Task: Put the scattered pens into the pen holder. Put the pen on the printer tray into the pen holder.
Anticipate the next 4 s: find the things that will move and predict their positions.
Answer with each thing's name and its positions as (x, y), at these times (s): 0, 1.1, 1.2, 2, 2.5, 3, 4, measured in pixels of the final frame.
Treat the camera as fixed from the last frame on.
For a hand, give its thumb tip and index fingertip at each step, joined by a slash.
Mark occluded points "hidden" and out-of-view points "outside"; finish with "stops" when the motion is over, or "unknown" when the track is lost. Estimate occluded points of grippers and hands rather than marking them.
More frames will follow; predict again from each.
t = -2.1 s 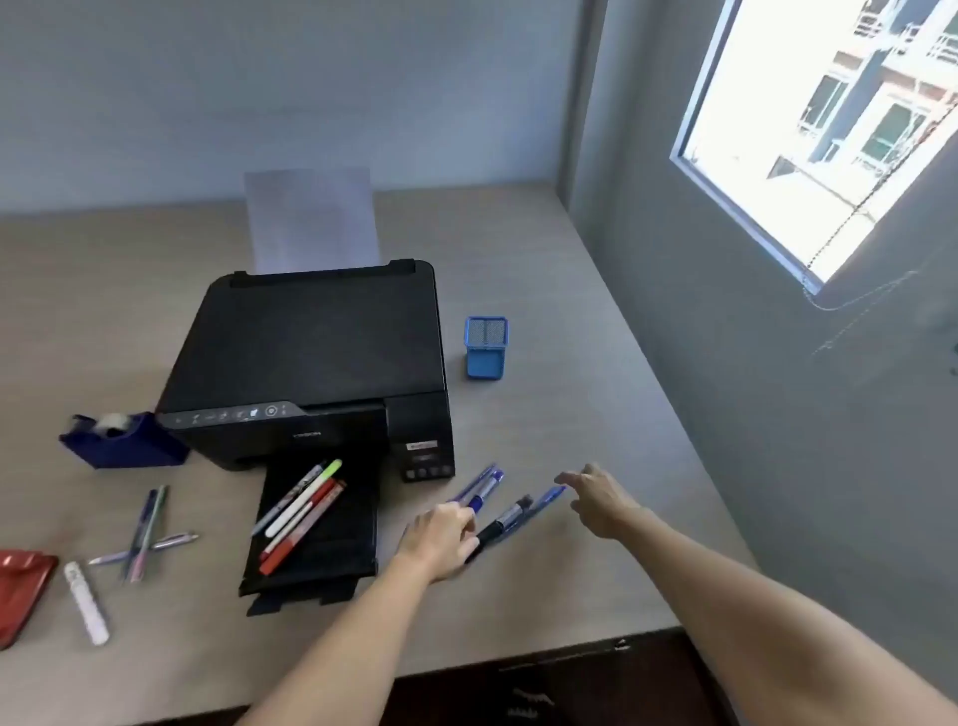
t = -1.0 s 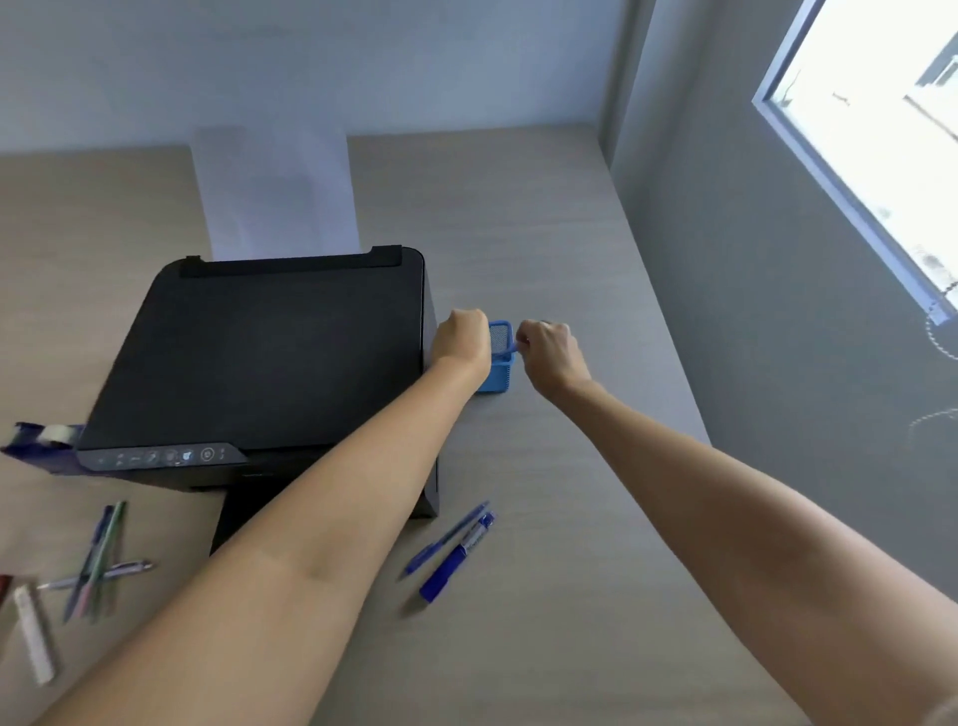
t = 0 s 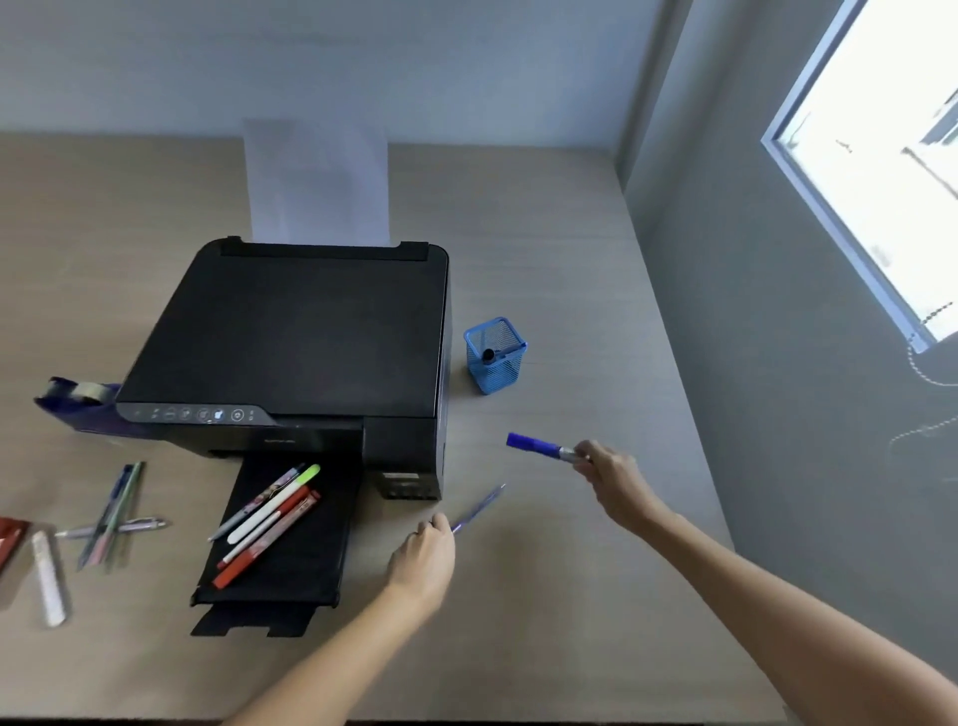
blue ballpoint pen: (477, 509) (485, 326) stops
blue-capped marker: (545, 448) (508, 339) stops
white highlighter and patterned pen bunch: (266, 503) (266, 503) (266, 503) (266, 503) (270, 492) (281, 490) (440, 313)
red pen and orange marker bunch: (266, 537) (266, 537) (266, 537) (266, 537) (272, 547) (279, 542) (545, 328)
left hand: (427, 548)/(438, 533) (461, 307)/(456, 297) (407, 306)/(407, 293) (205, 536)/(222, 510) (236, 514)/(232, 497) (229, 518)/(238, 498) (421, 329)/(425, 330)
right hand: (581, 461)/(581, 462) (534, 303)/(526, 307) (494, 298)/(481, 306) (306, 531)/(289, 512) (317, 542)/(308, 527) (330, 528)/(310, 517) (580, 358)/(577, 361)

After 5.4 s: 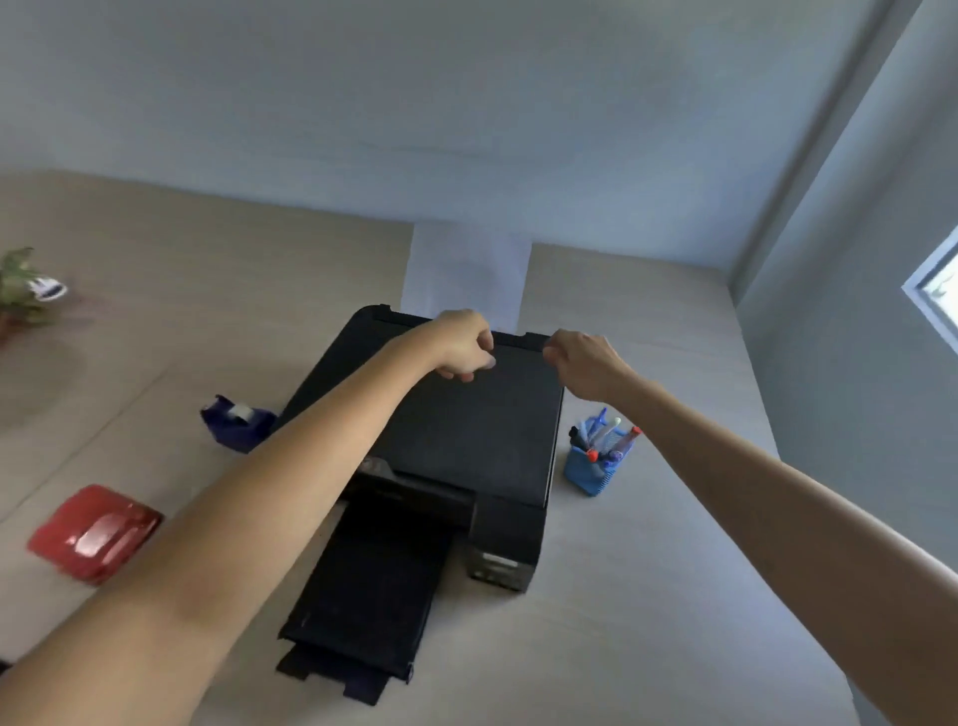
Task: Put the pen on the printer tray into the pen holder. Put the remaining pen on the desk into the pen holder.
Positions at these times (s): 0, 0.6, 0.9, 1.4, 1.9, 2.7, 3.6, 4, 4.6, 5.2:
white highlighter with yellow-green cap: (150, 576) (150, 576) (150, 576) (173, 515) (190, 558) (184, 601) (449, 367) (604, 416) hidden hidden
silver and lilac pen: (194, 545) (194, 545) (194, 545) (194, 545) (197, 557) (197, 589) (461, 364) hidden hidden (598, 416)
green pen and dark blue pen bunch: (220, 527) (220, 527) (220, 527) (265, 510) (224, 523) (218, 552) (585, 338) (647, 428) hidden hidden
left hand: (491, 357)/(490, 347) (112, 518)/(114, 531) (146, 585)/(143, 577) (147, 549)/(160, 535) (169, 578)/(168, 574) (158, 612)/(158, 617) (432, 376)/(451, 390) (580, 419)/(581, 418) (601, 425)/(601, 407) (577, 384)/(584, 424)
right hand: (551, 347)/(554, 357) (210, 439)/(213, 446) (215, 510)/(226, 512) (247, 515)/(260, 511) (211, 508)/(240, 509) (206, 542)/(238, 529) (579, 323)/(578, 335) (647, 420)/(645, 429) (636, 403)/(634, 411) (648, 419)/(605, 436)

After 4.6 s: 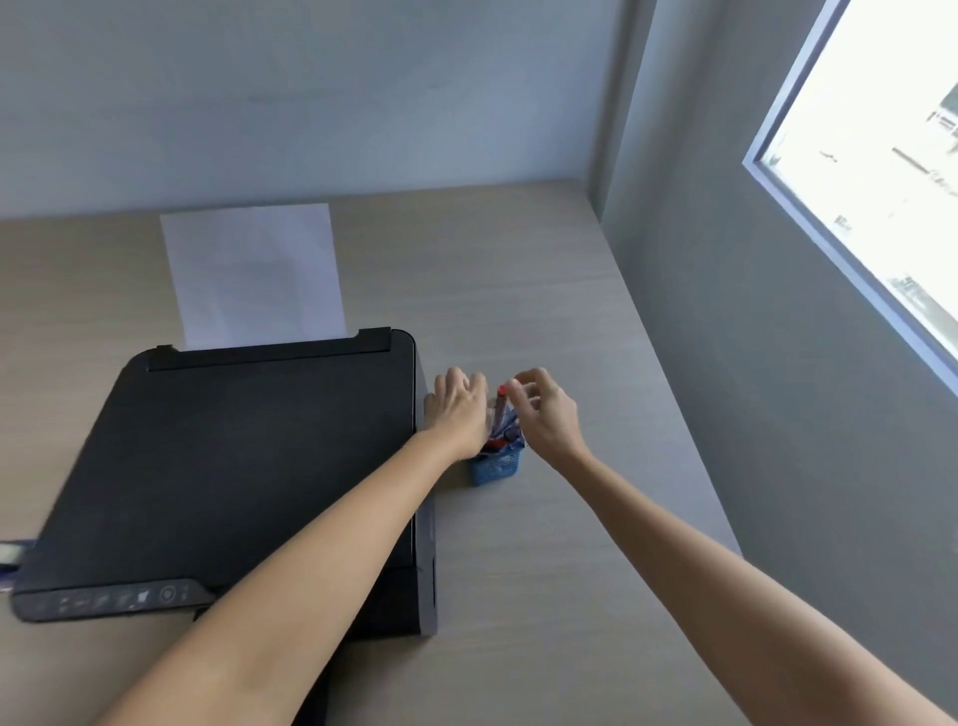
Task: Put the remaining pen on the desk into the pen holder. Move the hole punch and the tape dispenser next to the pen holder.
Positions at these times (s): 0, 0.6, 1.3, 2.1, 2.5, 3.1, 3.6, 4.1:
blue mesh pen holder: (495, 454) (492, 449) (481, 439) stops
red hole punch: outside outside outside outside outside outside (520, 515) (496, 505)
blue tape dispenser: (12, 563) (12, 563) (12, 563) (9, 583) (11, 580) (56, 375) (617, 408) (572, 463)
left hand: (482, 416)/(478, 394) (443, 377)/(468, 413) (304, 333)/(337, 347) outside outside outside (491, 547)/(499, 554) (479, 509)/(487, 508)
right hand: (510, 383)/(513, 390) (529, 394)/(490, 425) (425, 311)/(420, 333) outside outside/(2, 579) (37, 412)/(51, 398) (627, 439)/(657, 428) (577, 473)/(596, 472)

